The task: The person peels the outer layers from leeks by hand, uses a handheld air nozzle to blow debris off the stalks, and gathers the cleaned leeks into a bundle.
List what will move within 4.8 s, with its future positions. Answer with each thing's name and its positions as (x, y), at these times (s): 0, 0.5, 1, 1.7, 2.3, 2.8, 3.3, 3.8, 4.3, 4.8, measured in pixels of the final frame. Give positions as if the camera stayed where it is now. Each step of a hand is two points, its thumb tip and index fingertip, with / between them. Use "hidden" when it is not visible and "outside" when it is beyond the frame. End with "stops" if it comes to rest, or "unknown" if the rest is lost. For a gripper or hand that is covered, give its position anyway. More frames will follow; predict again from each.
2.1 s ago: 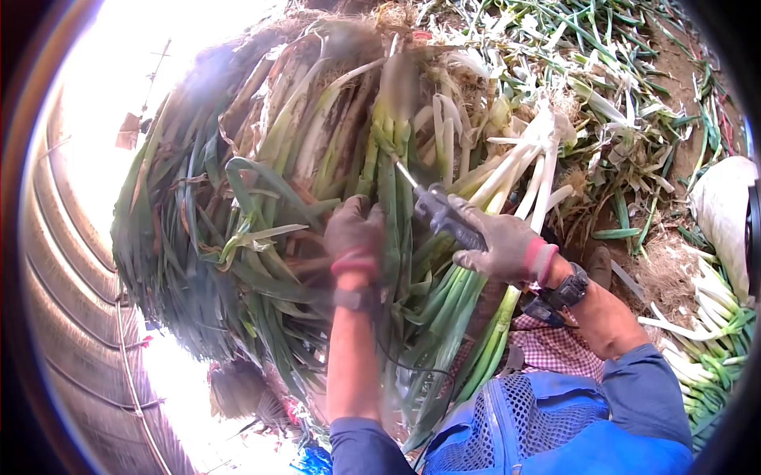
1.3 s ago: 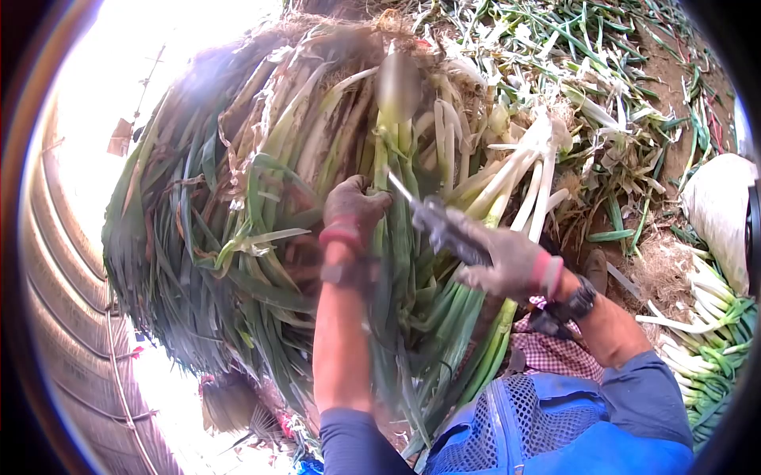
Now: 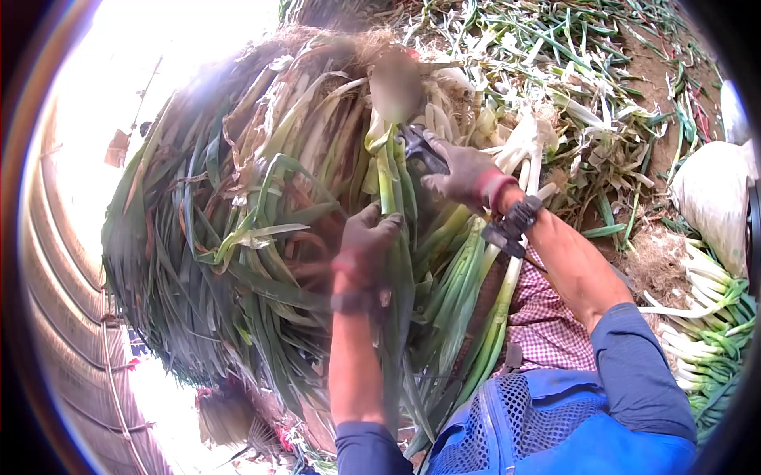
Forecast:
air blow gun: (421, 147) (432, 157) (467, 226) (452, 191) (489, 213) (466, 166) (429, 167) (421, 108) (432, 134) (444, 157)
leek: (388, 196) (398, 211) (429, 228) (476, 253) (475, 239) (480, 230) (465, 267) stops
leek: hidden hidden hidden (380, 142) (380, 142) (380, 142) (383, 143) (391, 142) (404, 181) (408, 203)
left hand: (399, 213)/(396, 204) (403, 232)/(410, 219) (440, 249)/(433, 234) (487, 298)/(476, 279) (486, 296)/(478, 271) (494, 301)/(485, 281) (400, 182)/(384, 169) (403, 173)/(389, 159) (413, 217)/(393, 194) (419, 236)/(402, 214)
right hand: (428, 178)/(432, 132) (439, 190)/(440, 142) (488, 256)/(483, 195) (475, 229)/(466, 172) (515, 247)/(494, 190) (486, 207)/(475, 149) (443, 198)/(442, 151) (429, 139)/(429, 98) (439, 164)/(447, 120) (450, 189)/(455, 140)

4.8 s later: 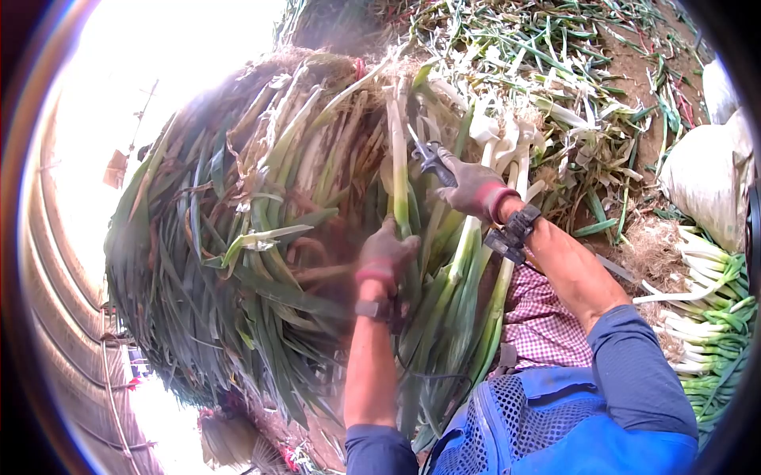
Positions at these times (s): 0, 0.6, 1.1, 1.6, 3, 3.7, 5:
air blow gun: (433, 160) (464, 244) (468, 210) (455, 229) (442, 224) (444, 174) (438, 210)
leek: (401, 199) (401, 202) (451, 214) (451, 214) (451, 214) (451, 214) hidden
leek: hidden hidden (398, 170) (398, 170) (397, 188) (401, 204) (411, 203)
bent leek leaf: hidden hidden hidden (287, 142) (359, 117) (359, 117) hidden
left hand: (413, 236)/(397, 218) (417, 237)/(394, 214) (427, 212)/(407, 195) (280, 145)/(270, 142) (403, 226)/(387, 214) (409, 243)/(392, 240) (283, 215)/(258, 202)
right hand: (440, 189)/(442, 145) (495, 275)/(476, 216) (488, 245)/(478, 194) (476, 258)/(465, 207) (459, 250)/(452, 201) (454, 204)/(455, 161) (457, 252)/(451, 197)

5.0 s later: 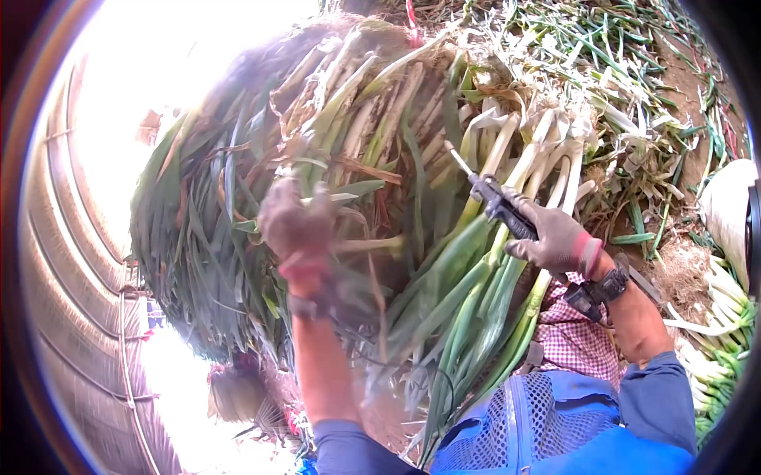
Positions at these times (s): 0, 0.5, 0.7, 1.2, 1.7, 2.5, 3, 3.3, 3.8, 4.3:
air blow gun: (492, 198) (451, 229) (450, 234) (477, 241) (532, 194) (472, 204) (473, 241) (492, 218) (420, 221) (381, 222)
leek: hidden hidden hidden hidden hidden (340, 124) (340, 124) (335, 133) (329, 148) (337, 149)
torn leek leaf scraps: (323, 197) (323, 197) (315, 196) (359, 138) (500, 86) hidden hidden hidden hidden hidden
long green leek leaf: hidden hidden hidden hidden hidden hidden (321, 50) (490, 140) (439, 166) (436, 185)
left hand: (326, 184)/(300, 167) (307, 161)/(271, 144) (307, 152)/(293, 156) (370, 136)/(371, 148) (435, 57)/(405, 34) (345, 158)/(323, 148) (304, 120)/(291, 107) (355, 14)/(345, 11) (323, 198)/(298, 200) (318, 200)/(301, 191)
right hand: (507, 245)/(507, 186) (475, 279)/(465, 214) (477, 278)/(467, 211) (494, 283)/(487, 222) (530, 230)/(537, 186) (485, 257)/(482, 188) (492, 288)/(488, 228) (496, 261)/(497, 205) (441, 266)/(435, 196) (403, 267)/(400, 200)

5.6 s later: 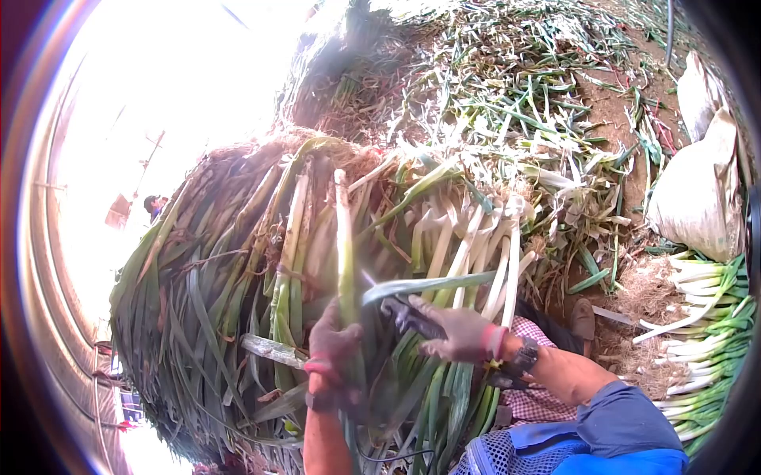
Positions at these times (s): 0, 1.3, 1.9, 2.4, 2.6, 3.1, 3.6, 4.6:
air blow gun: (408, 316) (427, 306) (419, 276) (424, 282) (420, 277) (394, 315) (344, 325) (344, 242)
leek: (347, 273) (385, 296) (391, 307) (393, 306) (401, 307) (432, 302) (432, 302) hidden
long green leek leaf: (426, 284) (440, 280) (425, 256) (433, 262) (431, 258) (473, 235) stops
left hand: (356, 321)/(347, 290) (394, 330)/(386, 308) (385, 323)/(387, 318) (388, 323)/(389, 317) (406, 329)/(400, 319) (293, 305)/(270, 294) (304, 317)/(281, 292) (313, 304)/(308, 303)
right hand: (420, 343)/(414, 288) (443, 338)/(438, 290) (428, 304)/(428, 257) (433, 309)/(435, 265) (428, 303)/(428, 260) (417, 345)/(404, 293) (362, 350)/(352, 301) (353, 265)/(352, 223)

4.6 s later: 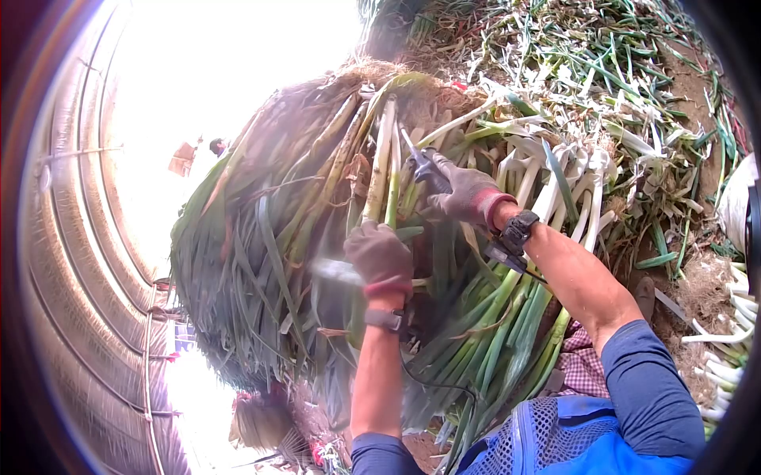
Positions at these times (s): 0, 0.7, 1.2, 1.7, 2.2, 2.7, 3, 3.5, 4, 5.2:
air blow gun: (428, 170) (459, 215) (443, 282) (435, 208) (446, 192) (446, 183) (453, 164) (468, 185) (514, 275) (531, 258)
leek: (373, 202) (396, 233) (396, 234) (399, 229) (409, 234) (412, 242) (424, 249) (432, 255) (436, 243) (506, 260)
left hand: (389, 233)/(384, 231) (433, 270)/(418, 265) (399, 276)/(386, 271) (408, 257)/(386, 247) (425, 262)/(406, 264) (427, 272)/(405, 272) (437, 283)/(413, 283) (444, 285)/(424, 288) (445, 266)/(432, 275) (460, 269)/(446, 252)
right hand: (436, 194)/(437, 152) (468, 257)/(468, 206) (461, 312)/(455, 258) (450, 245)/(451, 192) (458, 227)/(461, 176) (454, 217)/(457, 167) (457, 191)/(465, 147) (475, 212)/(477, 166) (527, 319)/(518, 260) (538, 296)/(537, 243)

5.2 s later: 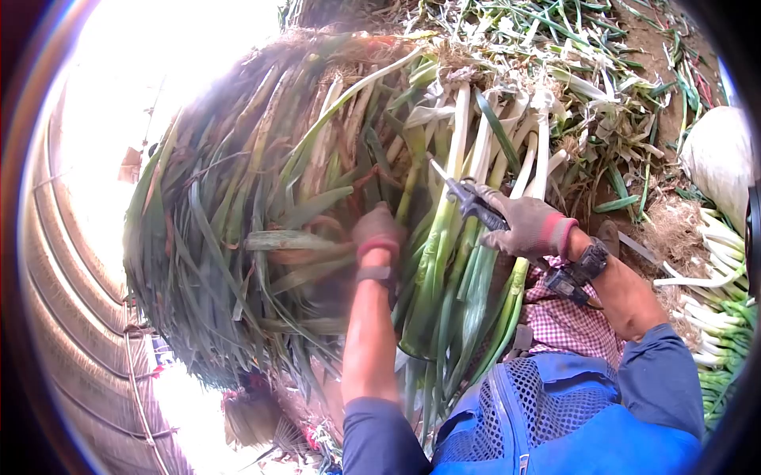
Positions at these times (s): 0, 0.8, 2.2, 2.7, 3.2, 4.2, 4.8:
air blow gun: (471, 202) (460, 239) (454, 174) (501, 194) (542, 190) (576, 50) hidden
leek: (407, 192) (399, 195) (393, 197) (422, 215) hidden hidden hidden
bunch of peeled leeks: (485, 202) (485, 202) (485, 202) (485, 202) (487, 210) (501, 193) (500, 184)
long green leek leaf: (497, 128) (497, 128) (497, 128) (497, 128) (503, 127) (538, 90) (597, 121)
left hand: (399, 225)/(383, 209) (396, 225)/(380, 217) (389, 222)/(380, 218) (425, 240)/(420, 236) (474, 204)/(436, 199) (474, 206)/(450, 193) (473, 180)/(455, 167)
right hand: (484, 243)/(477, 186) (473, 276)/(463, 220) (457, 201)/(463, 160) (501, 229)/(510, 180) (541, 227)/(557, 171) (574, 40)/(568, 42) (512, 155)/(513, 167)

